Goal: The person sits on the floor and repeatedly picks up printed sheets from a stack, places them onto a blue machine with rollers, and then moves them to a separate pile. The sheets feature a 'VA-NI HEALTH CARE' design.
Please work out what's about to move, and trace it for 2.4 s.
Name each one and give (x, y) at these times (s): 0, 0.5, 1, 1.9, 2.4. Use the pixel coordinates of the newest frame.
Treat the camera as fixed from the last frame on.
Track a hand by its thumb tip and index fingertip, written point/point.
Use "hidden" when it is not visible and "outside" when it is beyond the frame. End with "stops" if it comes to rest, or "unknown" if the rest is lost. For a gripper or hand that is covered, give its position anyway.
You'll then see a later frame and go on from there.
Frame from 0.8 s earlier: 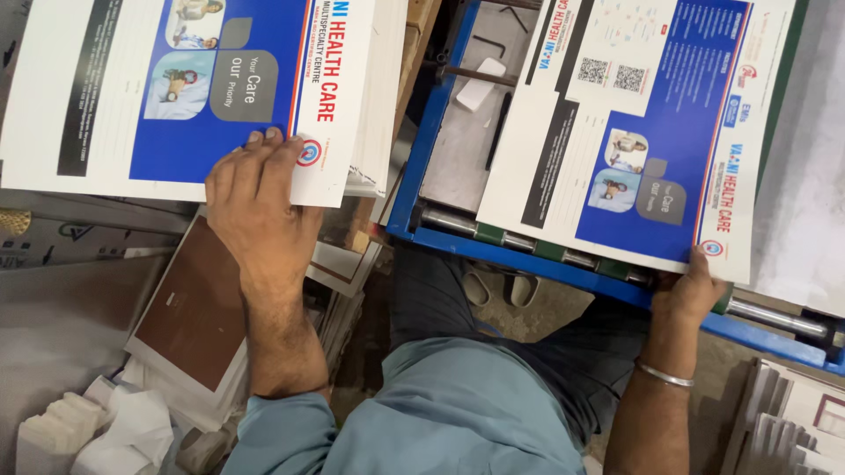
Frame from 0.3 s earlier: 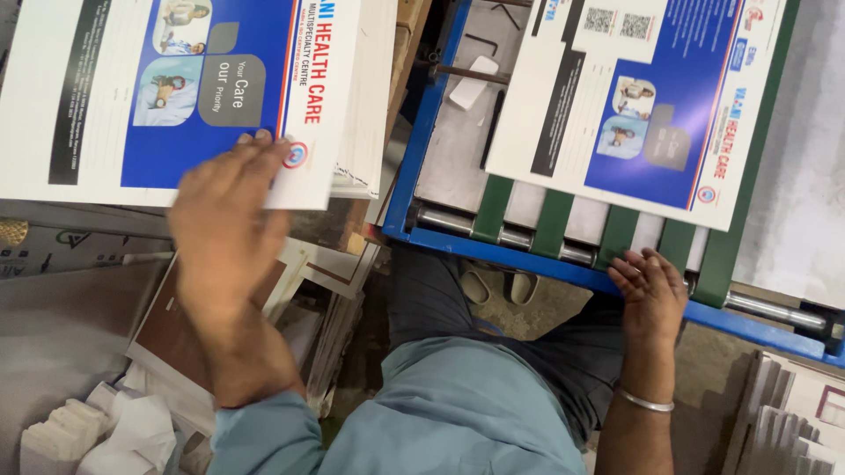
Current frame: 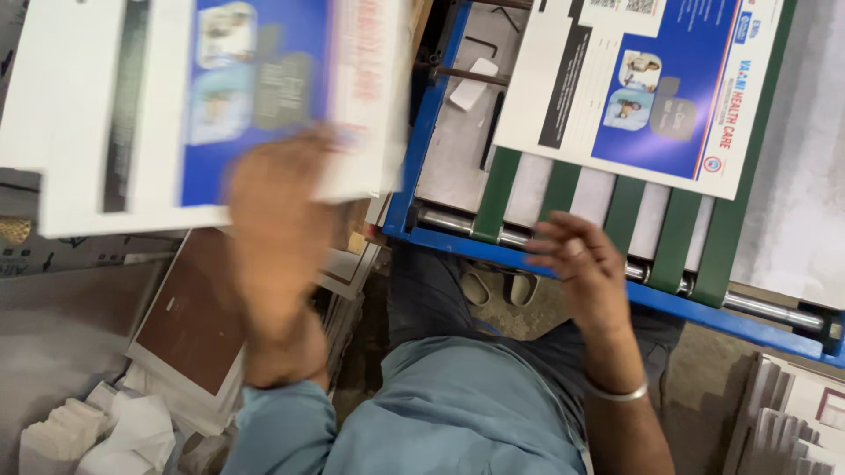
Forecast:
printed health care sheet: (222, 106) (496, 140) (647, 144) (617, 144) (622, 107)
printed health care sheet: hidden (153, 90) (170, 99) (175, 90) (180, 87)
left hand: (324, 201)/(324, 142) (394, 264)/(372, 196) (300, 186)/(286, 146) (303, 189)/(289, 151) (299, 193)/(285, 155)
right hand: (569, 240)/(554, 215) (628, 214)/(640, 192) (713, 265)/(727, 249) (693, 255)/(707, 251) (677, 260)/(667, 253)

